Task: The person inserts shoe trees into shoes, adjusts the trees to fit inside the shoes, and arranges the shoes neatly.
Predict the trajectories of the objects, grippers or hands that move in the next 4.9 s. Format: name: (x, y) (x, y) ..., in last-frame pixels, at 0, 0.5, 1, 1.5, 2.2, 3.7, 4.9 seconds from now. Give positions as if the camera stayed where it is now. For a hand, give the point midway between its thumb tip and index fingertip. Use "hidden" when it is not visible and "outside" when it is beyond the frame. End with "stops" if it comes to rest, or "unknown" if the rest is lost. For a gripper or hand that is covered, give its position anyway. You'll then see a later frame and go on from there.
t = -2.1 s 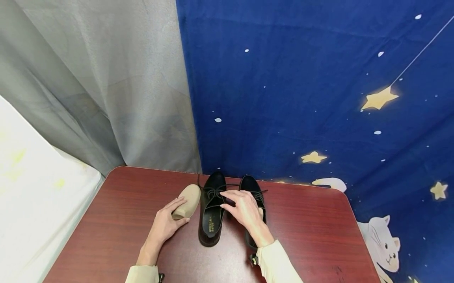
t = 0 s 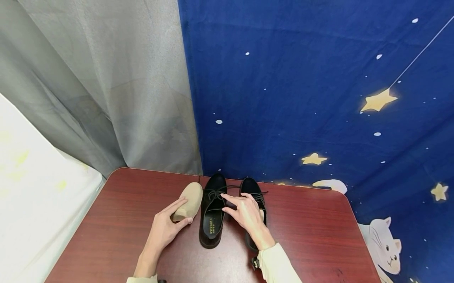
beige foam shoe tree: (189, 200) (188, 202) (187, 202) (191, 206) (194, 209) (195, 210) (199, 216)
left hand: (185, 210) (183, 210) (184, 210) (187, 213) (191, 216) (192, 218) (196, 224)

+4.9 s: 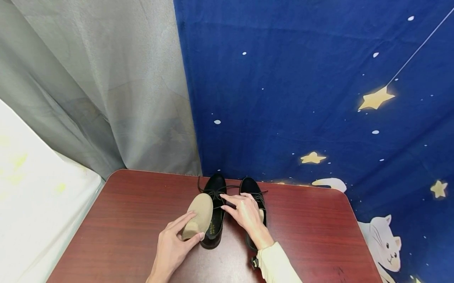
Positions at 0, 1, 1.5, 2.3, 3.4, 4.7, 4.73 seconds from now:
beige foam shoe tree: (199, 216) (203, 222) (204, 225) (209, 229) (212, 232) (214, 227) (214, 227)
left hand: (195, 225) (201, 233) (202, 236) (206, 239) (211, 239) (214, 236) (214, 235)

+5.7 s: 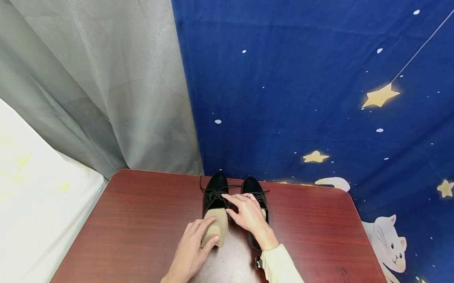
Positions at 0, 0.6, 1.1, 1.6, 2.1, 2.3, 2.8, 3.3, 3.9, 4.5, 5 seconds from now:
beige foam shoe tree: (216, 225) (217, 223) (217, 221) (218, 221) (218, 220) (218, 218) stops
left hand: (214, 229) (213, 230) (214, 229) (212, 232) (210, 236) (209, 232) (209, 229) (208, 227) (208, 222) (207, 219) (206, 217)

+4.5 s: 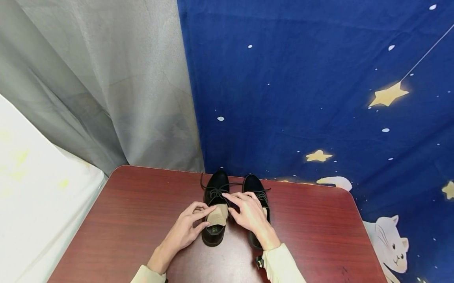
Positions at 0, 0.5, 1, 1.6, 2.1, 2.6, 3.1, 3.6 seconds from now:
left hand: (208, 217) (208, 215) (208, 214) (208, 212) (208, 209) stops

